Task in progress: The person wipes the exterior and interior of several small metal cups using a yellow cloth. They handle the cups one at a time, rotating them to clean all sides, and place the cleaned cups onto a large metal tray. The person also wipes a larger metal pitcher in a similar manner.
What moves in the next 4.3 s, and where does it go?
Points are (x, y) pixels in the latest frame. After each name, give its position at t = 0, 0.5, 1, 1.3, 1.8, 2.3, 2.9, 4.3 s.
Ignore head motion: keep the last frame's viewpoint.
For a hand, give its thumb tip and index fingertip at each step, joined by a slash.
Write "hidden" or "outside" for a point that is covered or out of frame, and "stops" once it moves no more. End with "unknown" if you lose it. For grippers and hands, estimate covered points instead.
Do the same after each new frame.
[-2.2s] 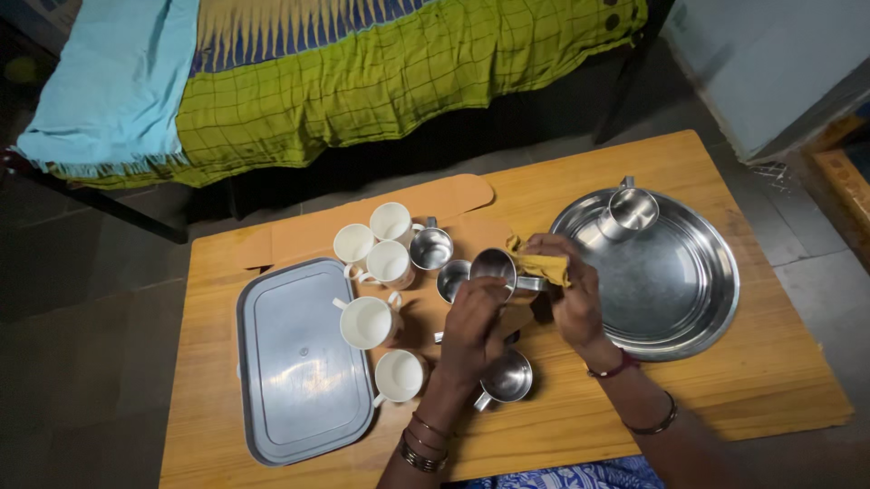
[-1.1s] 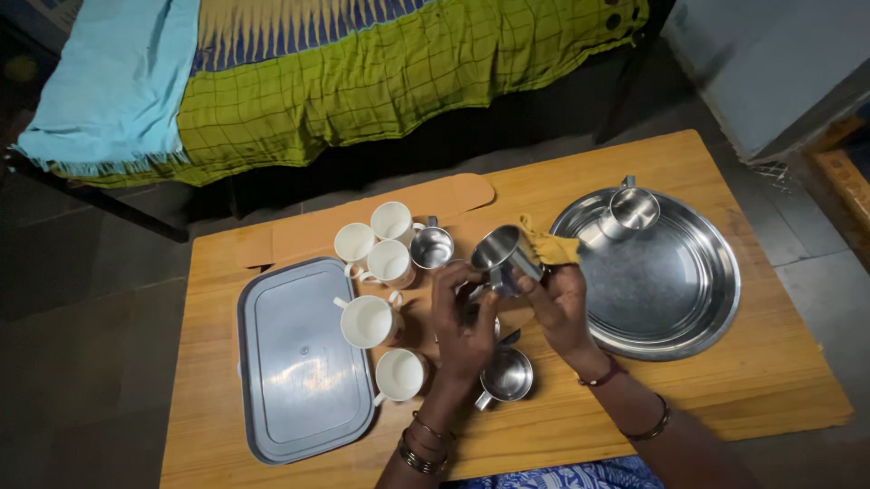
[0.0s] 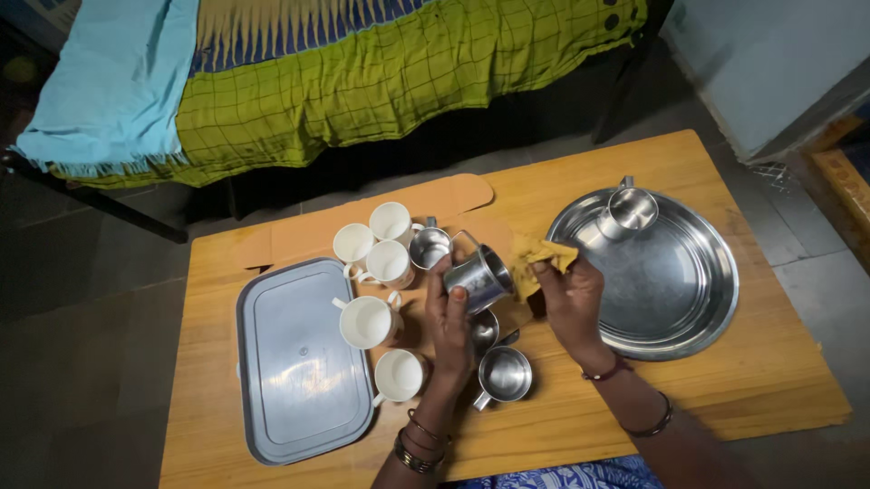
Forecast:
small steel cup with handle: (478, 280) (484, 283) (471, 283) (460, 278) (467, 282) (487, 288) (472, 283) (492, 291)
yellow cloth: (540, 261) (520, 276) (505, 292) (504, 266) (503, 290) (514, 267) (518, 312) hidden
left hand: (458, 291)/(453, 257) (471, 285)/(457, 262) (447, 283)/(448, 264) (421, 282)/(435, 261) (442, 280)/(445, 258) (474, 289)/(462, 265) (450, 285)/(446, 262) (477, 295)/(468, 268)
right hand: (535, 263)/(531, 252) (522, 285)/(516, 274) (517, 312)/(518, 310) (521, 292)/(512, 288) (518, 309)/(513, 308) (522, 289)/(515, 277) (513, 286)/(505, 282) (520, 304)/(502, 294)

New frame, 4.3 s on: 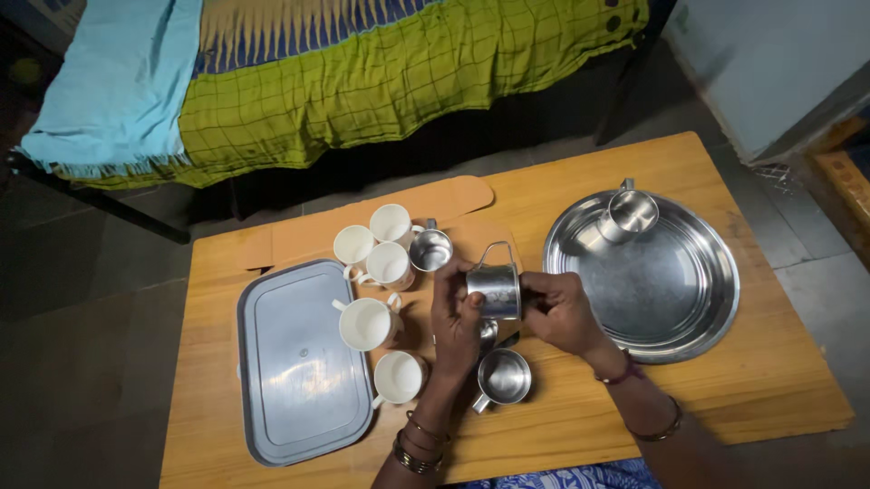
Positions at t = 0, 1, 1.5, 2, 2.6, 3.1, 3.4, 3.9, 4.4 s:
small steel cup with handle: (492, 291) (471, 292) (484, 293) (471, 289) (472, 293) (482, 292) (487, 291) (485, 290) (476, 289)
yellow cloth: hidden hidden hidden (508, 316) (516, 307) (523, 300) (529, 288) (515, 313) (516, 321)
left hand: (477, 295)/(468, 268) (447, 291)/(451, 267) (463, 293)/(461, 266) (450, 293)/(448, 264) (448, 293)/(453, 265) (461, 296)/(459, 265) (470, 295)/(464, 266) (470, 298)/(460, 266) (455, 295)/(457, 265)
right hand: (521, 305)/(503, 294) (501, 328)/(489, 313) (507, 325)/(500, 297) (501, 323)/(494, 305) (498, 329)/(491, 312) (505, 330)/(497, 301) (521, 299)/(520, 288) (530, 316)/(515, 303) (529, 304)/(521, 307)

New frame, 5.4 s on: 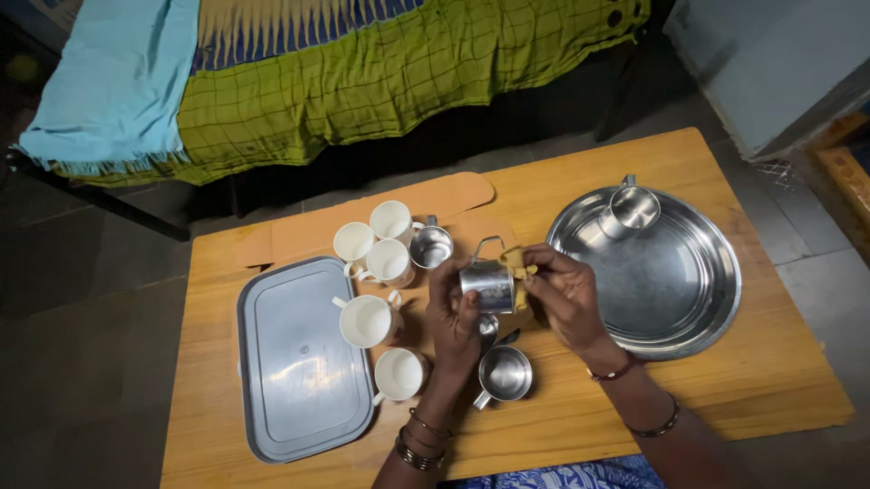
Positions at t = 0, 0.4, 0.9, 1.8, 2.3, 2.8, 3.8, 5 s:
small steel cup with handle: (488, 285) (470, 284) (471, 285) (483, 282) (464, 281) (476, 291) (482, 265) (472, 267)
yellow cloth: (518, 270) (500, 329) (508, 302) (520, 302) (498, 289) (513, 280) (502, 277) (511, 272)
left hand: (473, 295)/(464, 264) (448, 289)/(446, 261) (447, 289)/(449, 261) (476, 294)/(456, 263) (438, 287)/(437, 261) (451, 290)/(457, 267) (503, 301)/(459, 262) (465, 282)/(442, 262)
right hand: (528, 282)/(519, 264) (522, 313)/(509, 320) (522, 285)/(507, 278) (522, 289)/(515, 269) (524, 305)/(509, 300) (529, 289)/(515, 277) (515, 291)/(501, 283) (515, 289)/(509, 258)

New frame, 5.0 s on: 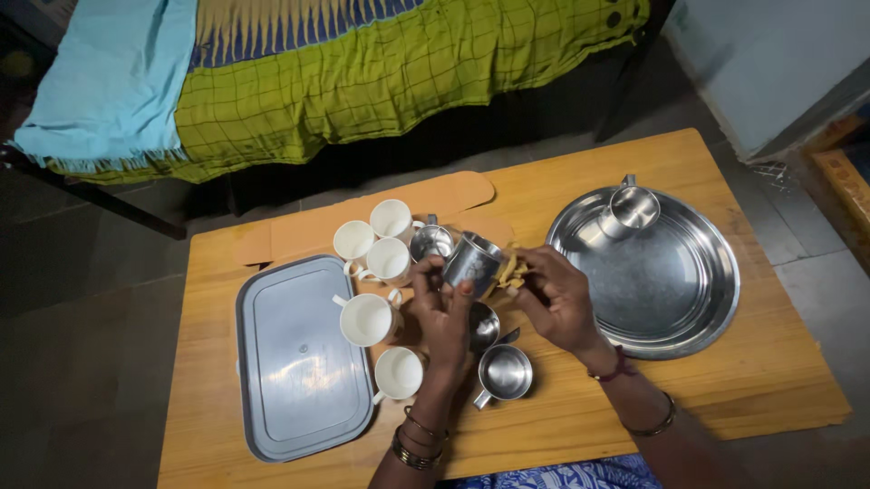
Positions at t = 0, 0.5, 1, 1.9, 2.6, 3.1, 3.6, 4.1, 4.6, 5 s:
small steel cup with handle: (473, 265) (483, 258) (551, 250) (604, 243) (596, 235) (589, 241) (591, 229) stops
yellow cloth: (511, 270) (516, 272) (573, 282) (631, 250) (591, 253) (605, 259) (620, 266) (692, 232) (686, 234) (682, 236)
left hand: (465, 280)/(442, 259) (460, 279)/(450, 248) (483, 279)/(483, 252) (492, 283)/(494, 270) (498, 285)/(499, 274) stops
right hand: (516, 287)/(509, 256) (531, 283)/(519, 263) (580, 286)/(583, 269) (640, 267)/(625, 256) (576, 253)/(587, 238) (621, 253)/(604, 240) (594, 261)/(596, 245) (671, 215)/(656, 198) (644, 244)/(645, 230) (655, 223)/(650, 206)

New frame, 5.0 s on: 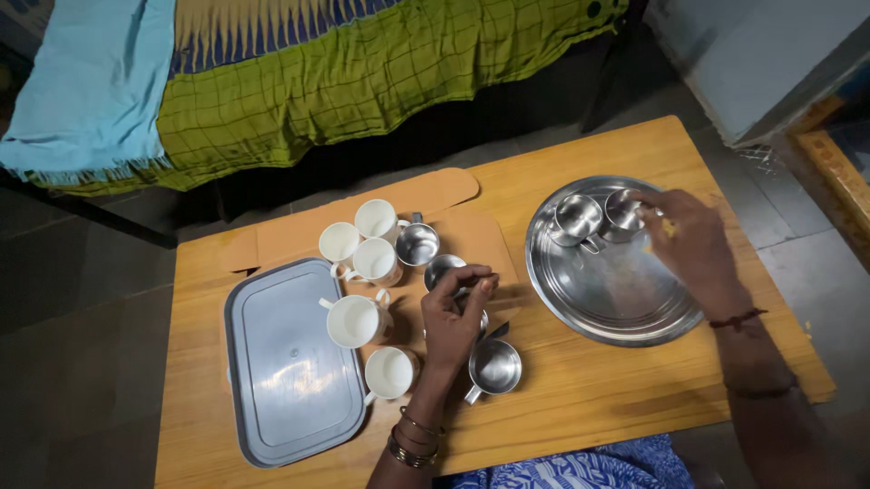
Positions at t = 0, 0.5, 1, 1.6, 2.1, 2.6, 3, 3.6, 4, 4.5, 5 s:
yellow cloth: (666, 225) (647, 230) (627, 241) hidden hidden hidden hidden (460, 258) (471, 261) (482, 256) (492, 253)
small steel cup with handle: (477, 322) (477, 322) (477, 322) (477, 322) (472, 320) (488, 306) (500, 267) (460, 278) (463, 264) (471, 266) (483, 267)
left hand: (486, 283)/(487, 271) (486, 283)/(487, 273) (485, 283)/(486, 272) (478, 283)/(481, 274) (463, 277)/(465, 270) (484, 283)/(481, 273) (502, 298)/(499, 287) (449, 277)/(454, 267) (456, 279)/(460, 262) (461, 284)/(463, 266) (462, 284)/(466, 267)
right hand: (639, 213)/(634, 196) (620, 224)/(632, 211) (599, 238)/(607, 218) (571, 242)/(571, 220) (519, 321)/(492, 316) (527, 311)/(512, 302) (539, 278)/(526, 268) (473, 275)/(453, 249) (483, 267)/(464, 240) (487, 278)/(467, 253) (505, 250)/(481, 230)

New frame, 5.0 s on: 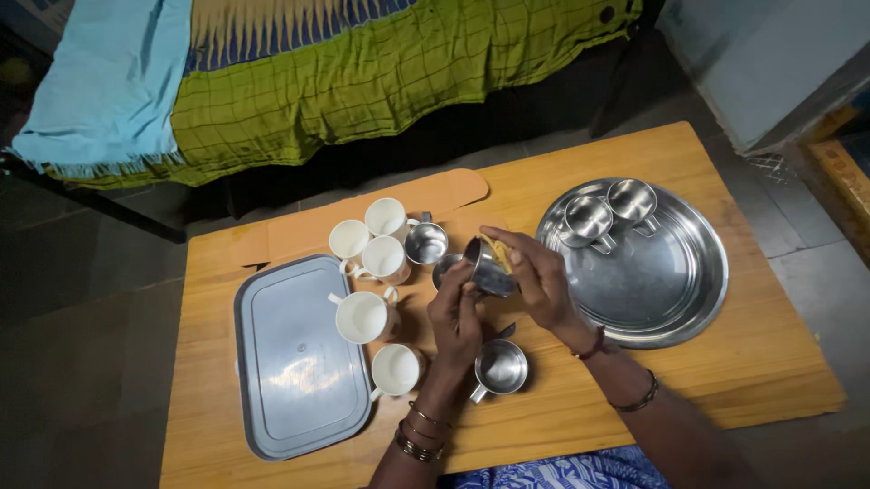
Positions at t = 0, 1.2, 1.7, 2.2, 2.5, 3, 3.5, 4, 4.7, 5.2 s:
yellow cloth: (500, 254) (495, 265) (479, 266) (471, 279) (483, 266) (473, 276) (490, 257) (479, 273) stops
small steel cup with handle: (491, 268) (476, 267) (460, 266) (461, 266) (474, 270) (467, 267) (473, 266) (467, 260) (466, 265) (464, 267)
left hand: (469, 284)/(474, 267) (455, 282)/(464, 267) (452, 284)/(460, 270) (448, 279)/(457, 269) (466, 288)/(467, 274) (459, 284)/(463, 267) (462, 286)/(466, 270) (456, 286)/(460, 267) (469, 295)/(453, 257) (468, 290)/(469, 268)
right hand: (514, 251)/(490, 231) (488, 274)/(478, 240) (476, 282)/(469, 246) (470, 297)/(451, 271) (495, 274)/(476, 239) (483, 294)/(455, 267) (494, 275)/(479, 242) (477, 295)/(456, 271) (477, 293)/(449, 269) (490, 275)/(469, 245)

